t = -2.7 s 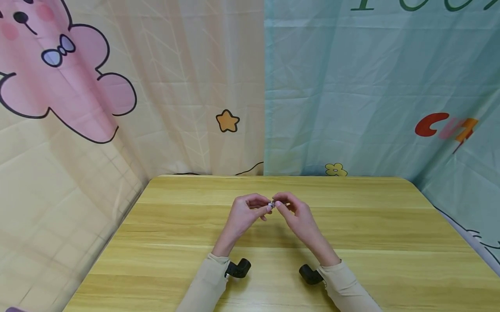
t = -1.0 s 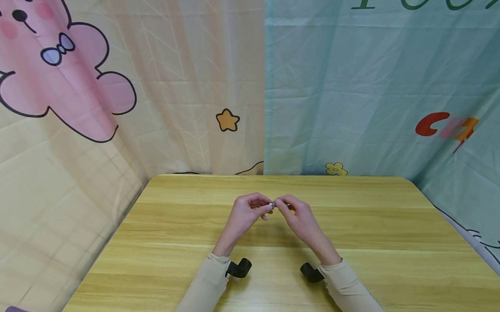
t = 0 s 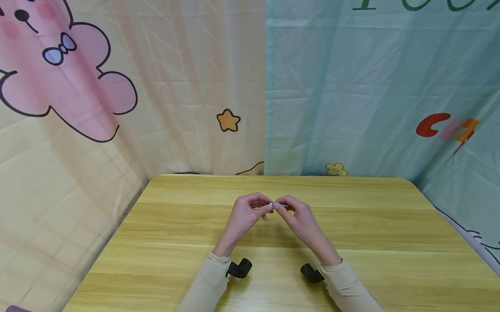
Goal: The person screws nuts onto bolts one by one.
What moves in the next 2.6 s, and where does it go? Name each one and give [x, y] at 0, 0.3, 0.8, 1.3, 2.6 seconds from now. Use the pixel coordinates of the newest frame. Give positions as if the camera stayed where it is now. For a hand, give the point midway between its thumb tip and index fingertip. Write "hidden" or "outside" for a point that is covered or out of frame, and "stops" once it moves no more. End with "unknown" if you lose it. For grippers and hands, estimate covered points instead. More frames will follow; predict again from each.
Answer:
silver metal bolt: [277, 205] [275, 203] [275, 202] [274, 206] [272, 220]
small silver hex nut: [273, 205] [270, 203] [269, 202] [268, 206] [267, 220]
left hand: [272, 207] [270, 204] [268, 203] [266, 209] [265, 222]
right hand: [272, 206] [277, 200] [279, 203] [277, 207] [276, 221]

